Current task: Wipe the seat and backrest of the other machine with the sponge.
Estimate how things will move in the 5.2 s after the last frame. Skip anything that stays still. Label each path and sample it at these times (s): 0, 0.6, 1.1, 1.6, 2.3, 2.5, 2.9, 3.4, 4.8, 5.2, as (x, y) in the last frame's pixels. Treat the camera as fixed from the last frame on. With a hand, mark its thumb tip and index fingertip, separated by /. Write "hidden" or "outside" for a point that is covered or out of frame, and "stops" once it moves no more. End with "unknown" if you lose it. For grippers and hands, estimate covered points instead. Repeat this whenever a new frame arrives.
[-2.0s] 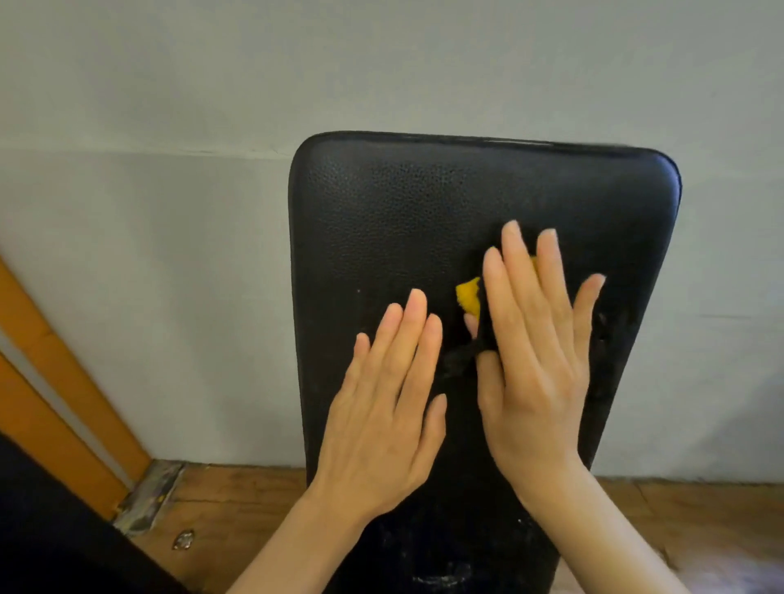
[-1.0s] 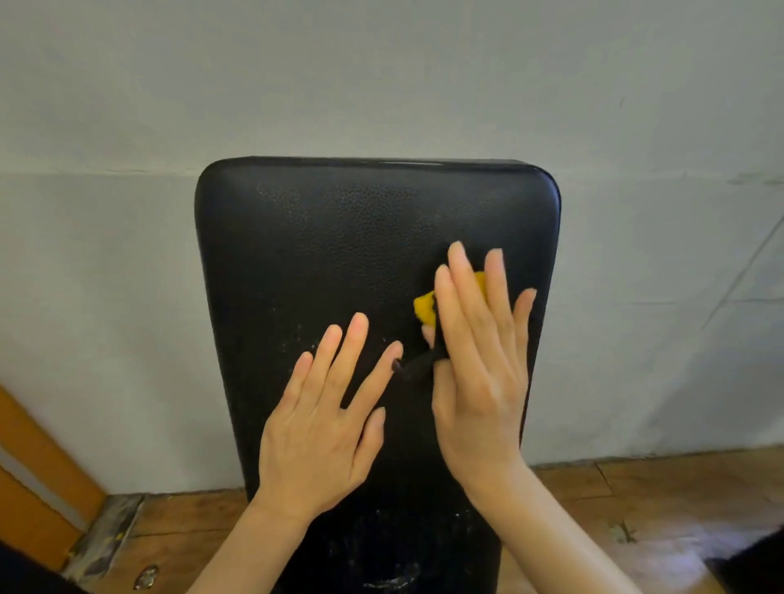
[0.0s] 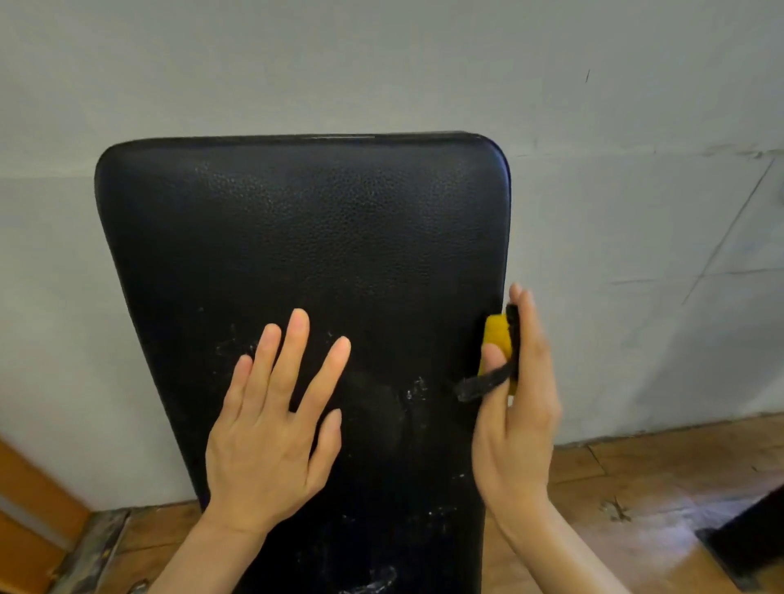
yellow and black sponge with loop: (500, 349) (492, 295) (455, 399) (423, 314) (343, 355) (408, 380) (321, 365) (248, 335) (208, 332) (164, 404)
left hand: (338, 397)/(339, 325) (333, 396)/(340, 328) (334, 399)/(337, 330) (305, 425)/(309, 353) (287, 449)/(287, 381) (288, 448)/(288, 384) (280, 485)/(247, 408) (295, 489)/(252, 417) (307, 526)/(258, 453) (312, 526)/(254, 454)
right hand: (487, 344)/(517, 290) (468, 303)/(514, 251) (434, 402)/(443, 357) (402, 325)/(403, 276) (332, 353)/(319, 306) (408, 387)/(382, 337) (322, 358)/(287, 315) (251, 346)/(213, 293) (206, 346)/(161, 313) (171, 420)/(120, 398)

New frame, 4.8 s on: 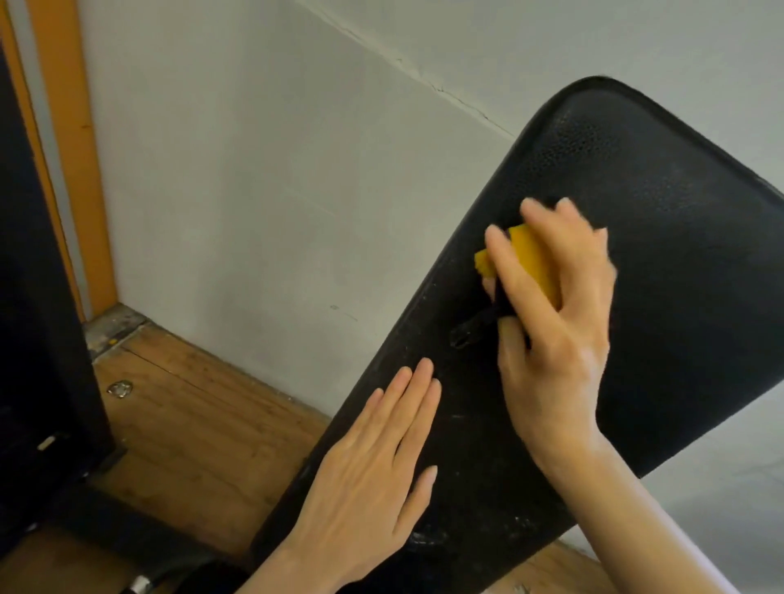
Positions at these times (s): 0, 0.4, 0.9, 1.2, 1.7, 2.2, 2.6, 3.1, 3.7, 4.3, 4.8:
yellow and black sponge with loop: (523, 269) (420, 295) (492, 306) (434, 277) (463, 353) (448, 374) (451, 301) (420, 363) (493, 406) (479, 460) (550, 419)
left hand: (431, 460)/(429, 377) (432, 462)/(427, 376) (437, 466)/(427, 379) (439, 471)/(426, 380) (403, 479)/(398, 395) (405, 483)/(395, 398) (407, 478)/(393, 396) (406, 481)/(400, 402) (403, 484)/(416, 420) stops
right hand: (504, 277)/(498, 228) (413, 311)/(389, 267) (491, 320)/(466, 272) (431, 290)/(410, 249) (467, 366)/(432, 314) (453, 370)/(419, 328) (452, 314)/(428, 266) (423, 364)/(410, 319) (486, 399)/(491, 359) (489, 471)/(484, 419) (536, 429)/(566, 388)

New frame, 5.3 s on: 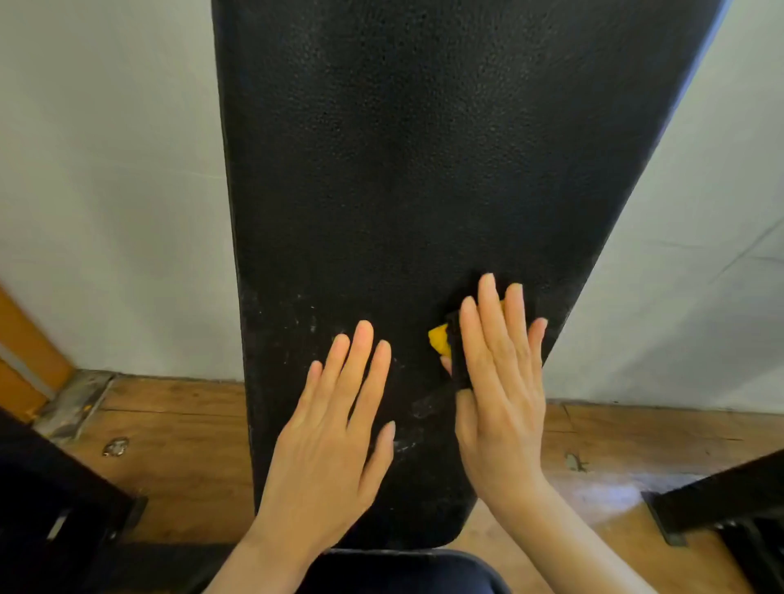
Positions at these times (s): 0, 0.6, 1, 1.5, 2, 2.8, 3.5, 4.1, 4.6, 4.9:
yellow and black sponge with loop: (473, 342) (500, 300) (518, 347) (593, 291) (577, 318) (558, 332) (506, 399) (467, 339) (429, 372) (428, 361)
left hand: (386, 419)/(375, 335) (392, 417)/(377, 335) (400, 409)/(377, 338) (402, 401)/(380, 333) (401, 403)/(378, 336) (410, 398)/(373, 332) (426, 398)/(374, 341) (419, 397)/(378, 346) (392, 415)/(335, 391) (391, 411)/(329, 393)
right hand: (482, 364)/(479, 287) (487, 318)/(514, 258) (503, 350)/(538, 299) (612, 289)/(627, 250) (591, 314)/(601, 279) (533, 325)/(560, 271) (505, 393)/(462, 376) (474, 341)/(425, 320) (428, 370)/(379, 353) (429, 366)/(383, 340)

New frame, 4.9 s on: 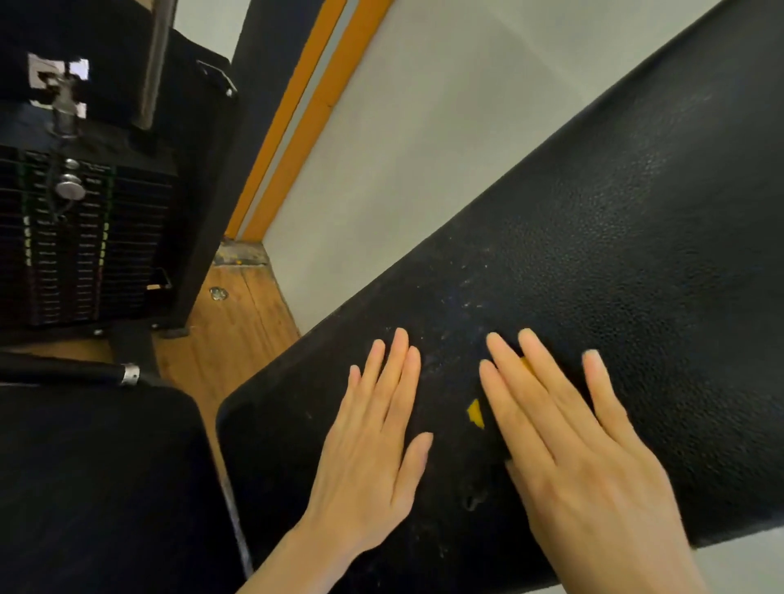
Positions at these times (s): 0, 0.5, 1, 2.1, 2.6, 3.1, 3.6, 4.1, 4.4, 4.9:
yellow and black sponge with loop: (514, 400) (428, 283) (453, 278) (405, 241) (352, 284) (382, 265) (382, 296) (353, 312) (352, 339) (402, 314)
left hand: (426, 418)/(410, 343) (427, 418)/(398, 340) (426, 416)/(391, 341) (432, 444)/(388, 337) (434, 474)/(391, 348) (410, 484)/(372, 362) (409, 485)/(366, 375) (363, 455)/(324, 371) (346, 473)/(323, 374) (357, 461)/(320, 376)
right hand: (515, 398)/(495, 349) (446, 307)/(428, 250) (475, 301)/(436, 256) (368, 240)/(409, 238) (318, 286)/(347, 270) (352, 280)/(355, 251) (358, 306)/(349, 273) (335, 321)/(322, 276) (340, 339)/(324, 291) (395, 327)/(394, 286)

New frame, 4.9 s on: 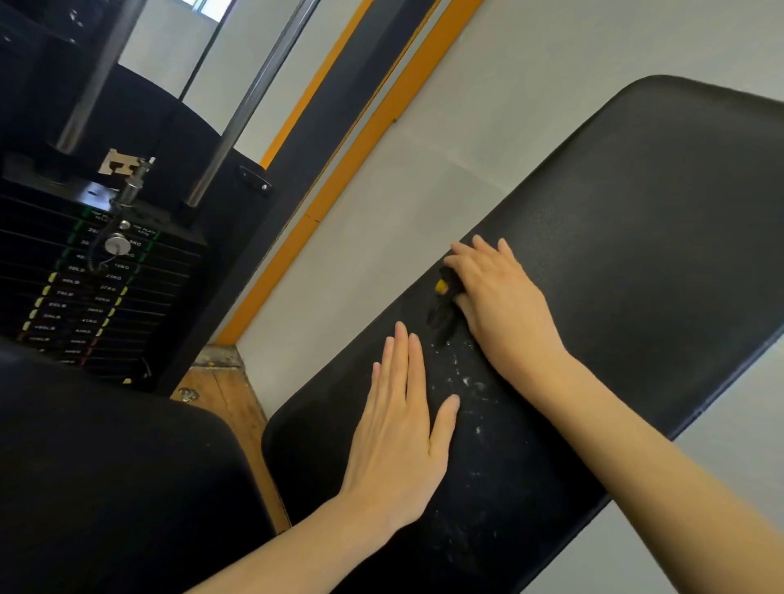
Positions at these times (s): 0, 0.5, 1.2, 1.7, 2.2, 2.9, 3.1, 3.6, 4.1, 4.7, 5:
yellow and black sponge with loop: (464, 282) (477, 349) (483, 297) (482, 352) (504, 357) (506, 416) (559, 368) (524, 437) (571, 449) (631, 490) (637, 483)
left hand: (456, 391)/(413, 323) (453, 395)/(416, 326) (452, 398)/(419, 332) (455, 402)/(421, 335) (454, 407)/(423, 336) (461, 413)/(426, 340) (473, 441)/(442, 361) (474, 453)/(445, 369) (481, 453)/(447, 368) (480, 459)/(448, 374) (478, 458)/(451, 375)
right hand: (460, 292)/(455, 261) (486, 385)/(470, 326) (486, 320)/(482, 275) (491, 369)/(478, 324) (508, 369)/(502, 324) (513, 420)/(501, 374) (570, 377)/(564, 336) (533, 431)/(520, 391) (567, 456)/(570, 400) (632, 494)/(672, 471) (638, 483)/(684, 463)

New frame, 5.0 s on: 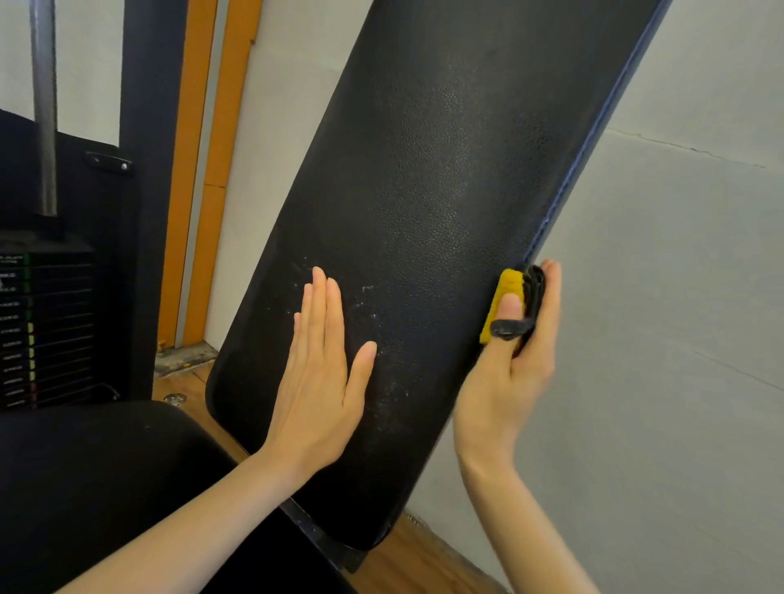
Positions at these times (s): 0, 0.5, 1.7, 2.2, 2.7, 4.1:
yellow and black sponge with loop: (512, 305) (459, 351) (382, 322) (327, 310) (343, 284) (250, 272)
left hand: (372, 339)/(331, 277) (309, 369)/(264, 312) (306, 374)/(266, 318) (303, 366)/(259, 316) (300, 364)/(257, 315) (285, 372)/(241, 326)
right hand: (507, 304)/(549, 273) (464, 361)/(441, 317) (385, 335)/(365, 299) (352, 348)/(317, 299) (349, 299)/(328, 266) (243, 294)/(230, 279)

